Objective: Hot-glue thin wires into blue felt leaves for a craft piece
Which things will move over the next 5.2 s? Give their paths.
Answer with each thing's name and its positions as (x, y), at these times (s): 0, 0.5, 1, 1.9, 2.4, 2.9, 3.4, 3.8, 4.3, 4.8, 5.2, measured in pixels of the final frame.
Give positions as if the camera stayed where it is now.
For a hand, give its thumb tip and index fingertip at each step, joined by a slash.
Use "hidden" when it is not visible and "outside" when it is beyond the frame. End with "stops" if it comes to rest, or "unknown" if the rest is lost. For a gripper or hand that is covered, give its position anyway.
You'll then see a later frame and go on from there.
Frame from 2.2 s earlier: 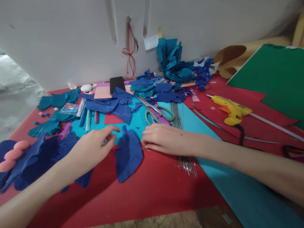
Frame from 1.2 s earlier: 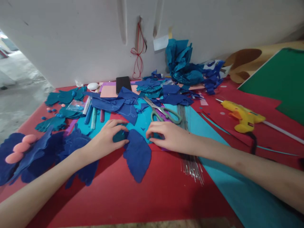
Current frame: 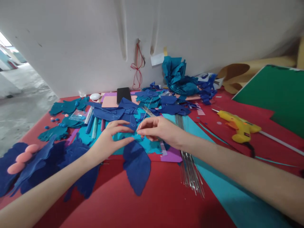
blue felt leaf cutout: (137, 166) (137, 166) (137, 166) (141, 171) (140, 171) (143, 176) (143, 176) (143, 176) (140, 174) stops
thin silver wire: (143, 117) (138, 134) (150, 134) (145, 137) (145, 147) (137, 153) (135, 154) (137, 154) (137, 153) (149, 141) (142, 131)
green-handled scissors: (150, 114) (150, 114) (150, 114) (150, 114) (150, 114) (150, 114) (150, 114) (150, 114) (150, 114) (150, 114) (158, 120)
left hand: (133, 138)/(132, 134) (126, 138)/(128, 140) (123, 142)/(124, 140) (126, 154)/(134, 154) (122, 157)/(133, 165) (126, 166)/(131, 169) (126, 167)/(132, 169) (127, 167)/(133, 168) (118, 148)/(131, 140) (143, 142)/(147, 143) (137, 134)/(140, 133)
right hand: (137, 133)/(139, 133) (150, 129)/(150, 131) (158, 132)/(157, 134) (161, 141)/(158, 142) (159, 147)/(158, 149) (154, 152)/(152, 154) (150, 156)/(151, 157) (158, 155)/(157, 155) (156, 151)/(158, 157) (154, 142)/(156, 144) (159, 126)/(163, 127)

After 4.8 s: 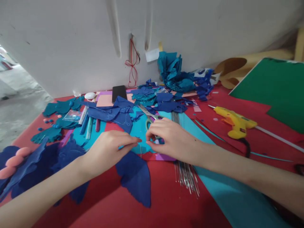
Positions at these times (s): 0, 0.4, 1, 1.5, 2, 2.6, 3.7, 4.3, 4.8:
blue felt leaf cutout: (135, 175) (135, 175) (135, 175) (135, 175) (135, 175) (135, 175) (135, 175) (135, 175) (139, 181)
thin silver wire: (143, 141) (135, 131) (126, 122) (133, 114) (136, 116) (128, 128) (152, 119) (158, 120) (158, 120)
green-handled scissors: (151, 116) (152, 119) (162, 117) (157, 121) (154, 125) (149, 118) stops
left hand: (135, 143)/(140, 143) (129, 135)/(134, 133) (125, 126)/(128, 122) (128, 118)/(131, 116) (131, 119)/(135, 118) (128, 129)/(130, 129) (136, 146)/(139, 152) (140, 148)/(143, 151) (138, 153)/(139, 156)
right hand: (147, 142)/(149, 144) (153, 125)/(158, 125) (160, 131)/(155, 130) unknown

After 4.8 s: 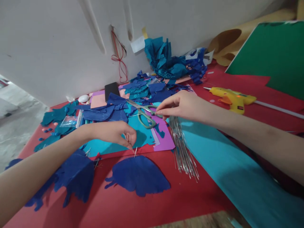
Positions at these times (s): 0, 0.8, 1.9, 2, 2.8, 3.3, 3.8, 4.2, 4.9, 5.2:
blue felt leaf cutout: (138, 175) (132, 162) (130, 140) (130, 143) (124, 145) (127, 155) (129, 154) stops
thin silver wire: (149, 113) (149, 109) (144, 123) (144, 129) (146, 128) (148, 139) (150, 149) (149, 150) (149, 151) (149, 149)
left hand: (133, 149)/(134, 152) (116, 145)/(116, 145) (129, 145)/(133, 140) (127, 143)/(131, 138) (110, 145)/(111, 143) (106, 158)/(113, 155) (120, 202)/(126, 176) (125, 206)/(130, 177) (132, 141)/(146, 133) (131, 141)/(135, 143)
right hand: (155, 114)/(156, 117) (157, 109)/(157, 113) (157, 122)/(163, 131) (158, 129)/(167, 137) (157, 128)/(167, 136) (158, 140)/(167, 148) (159, 152)/(169, 166) (158, 152)/(165, 164) (157, 159)/(162, 167) (156, 159)/(162, 166)

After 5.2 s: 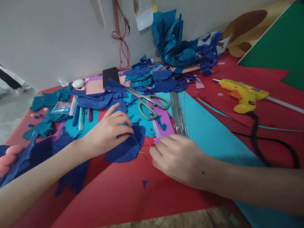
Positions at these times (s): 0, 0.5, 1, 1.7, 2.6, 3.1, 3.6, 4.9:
blue felt leaf cutout: (128, 146) (129, 145) (128, 146) (128, 146) (128, 144) (131, 139) (130, 140) (130, 141)
thin silver wire: (148, 141) (141, 135) (140, 136) (140, 144) (140, 141) (139, 140) (138, 142) (139, 147)
left hand: (130, 132)/(133, 135) (128, 137)/(134, 137) (130, 140)/(140, 135) (130, 142)/(139, 138) (130, 143)/(138, 137) (143, 154)/(136, 137) (138, 153)/(131, 139) (140, 159)/(133, 136)
right hand: (154, 152)/(161, 159) (153, 150)/(155, 158) (149, 151)/(153, 157) (152, 154)/(152, 158) (238, 99)/(236, 96) (241, 102)/(238, 99) (153, 145)/(142, 144) (146, 151)/(133, 145)

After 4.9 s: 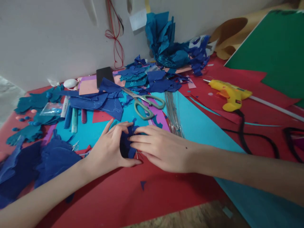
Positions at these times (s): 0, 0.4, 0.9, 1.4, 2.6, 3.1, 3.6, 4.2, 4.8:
yellow hot glue gun: (230, 94) (230, 94) (230, 94) (230, 94) (230, 94) (237, 81) (243, 68) (184, 97) (151, 118)
left hand: (137, 161)/(130, 136) (136, 159)/(129, 137) (136, 155)/(130, 135) (137, 155)/(130, 135) (138, 157)/(128, 136) (137, 157)/(126, 137) (134, 157)/(126, 138) (134, 161)/(126, 137) (138, 164)/(130, 129)
right hand: (143, 152)/(130, 146) (143, 152)/(130, 146) (136, 153)/(126, 146) (139, 156)/(128, 149) (231, 86)/(224, 85) unknown

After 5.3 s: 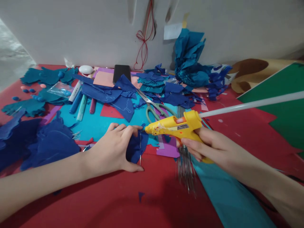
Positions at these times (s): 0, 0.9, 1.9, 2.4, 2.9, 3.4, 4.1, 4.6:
yellow hot glue gun: (180, 127) (180, 131) (182, 138) (181, 136) (181, 134) (180, 132) (179, 130) (176, 130)
right hand: (181, 138)/(196, 152) (182, 141)/(201, 158) (183, 147)/(206, 164) (183, 147)/(205, 164) (182, 143)/(200, 159) (180, 141)/(201, 156) (179, 140)/(193, 156) (175, 139)/(177, 148)

